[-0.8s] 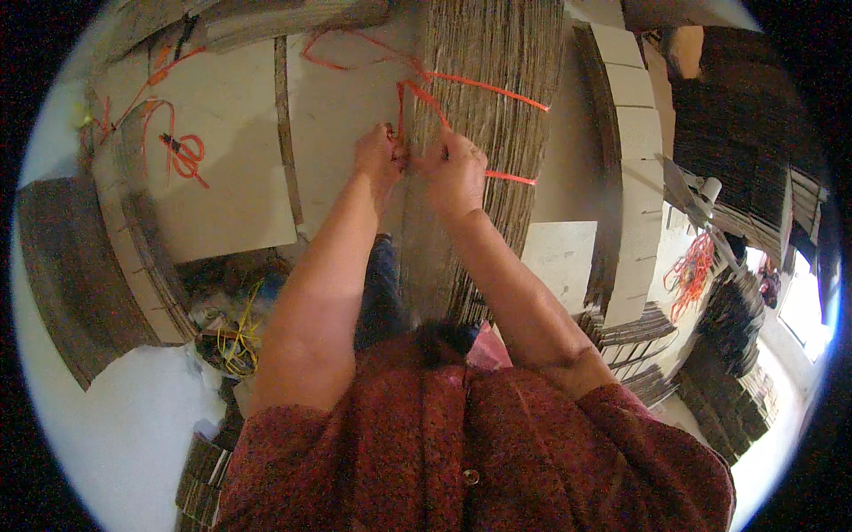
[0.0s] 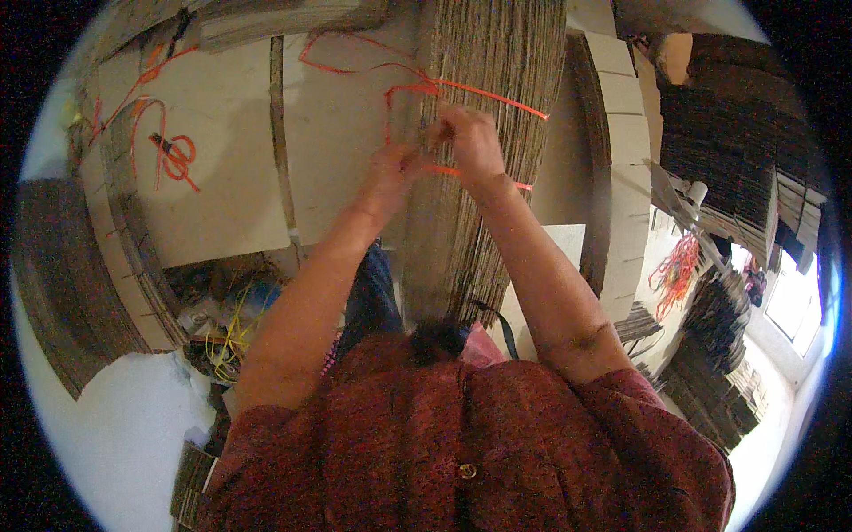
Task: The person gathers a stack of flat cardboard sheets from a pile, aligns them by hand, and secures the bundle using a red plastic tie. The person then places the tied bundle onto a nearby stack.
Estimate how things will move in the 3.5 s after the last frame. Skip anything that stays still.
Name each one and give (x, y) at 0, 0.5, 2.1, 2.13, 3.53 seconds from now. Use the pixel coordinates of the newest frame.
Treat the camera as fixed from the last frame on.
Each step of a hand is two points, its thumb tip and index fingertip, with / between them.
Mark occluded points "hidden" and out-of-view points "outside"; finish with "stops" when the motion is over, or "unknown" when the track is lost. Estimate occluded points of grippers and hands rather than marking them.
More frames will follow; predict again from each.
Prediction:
red plastic tie: (423, 157) (406, 151) (430, 171) (430, 172) (453, 174)
left hand: (422, 150)/(414, 162) (397, 148)/(399, 158) (406, 171)/(405, 158) (405, 171)/(405, 157) (448, 138)/(430, 128)
right hand: (436, 120)/(439, 132) (413, 164)/(409, 152) (409, 166)/(408, 157) (409, 165)/(410, 156) (530, 148)/(546, 140)

